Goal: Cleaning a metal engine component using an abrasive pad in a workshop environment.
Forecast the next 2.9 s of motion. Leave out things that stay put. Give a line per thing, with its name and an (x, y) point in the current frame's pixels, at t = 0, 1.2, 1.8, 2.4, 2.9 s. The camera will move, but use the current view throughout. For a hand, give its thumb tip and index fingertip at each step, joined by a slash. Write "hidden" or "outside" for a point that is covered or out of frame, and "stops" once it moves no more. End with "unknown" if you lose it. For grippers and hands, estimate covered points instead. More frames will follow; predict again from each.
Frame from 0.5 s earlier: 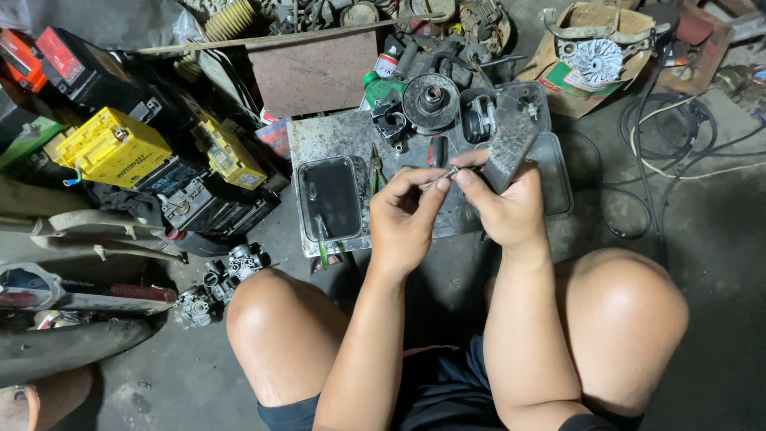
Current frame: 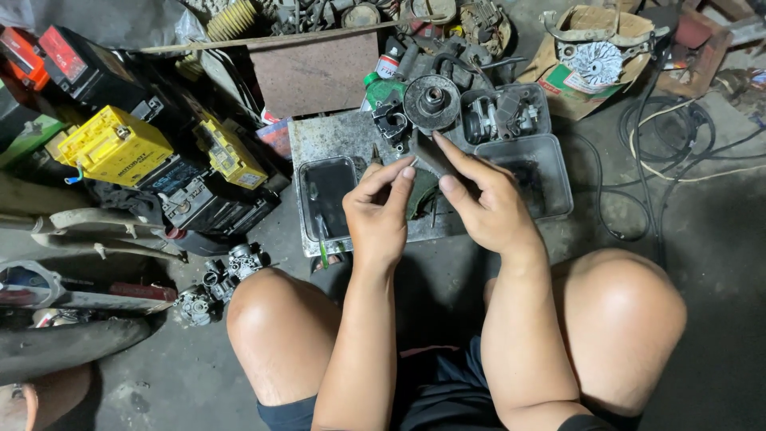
small metal engine pin: (412, 164) (420, 170) (414, 169) (439, 183) (409, 182)
left hand: (413, 171)/(411, 157) (418, 173)/(420, 162) (414, 173)/(414, 164) (435, 181)/(437, 173) (407, 178)/(414, 174)
right hand: (442, 178)/(432, 139) (461, 174)/(447, 147) (449, 179)/(434, 152) (456, 172)/(441, 146) (458, 171)/(445, 141)

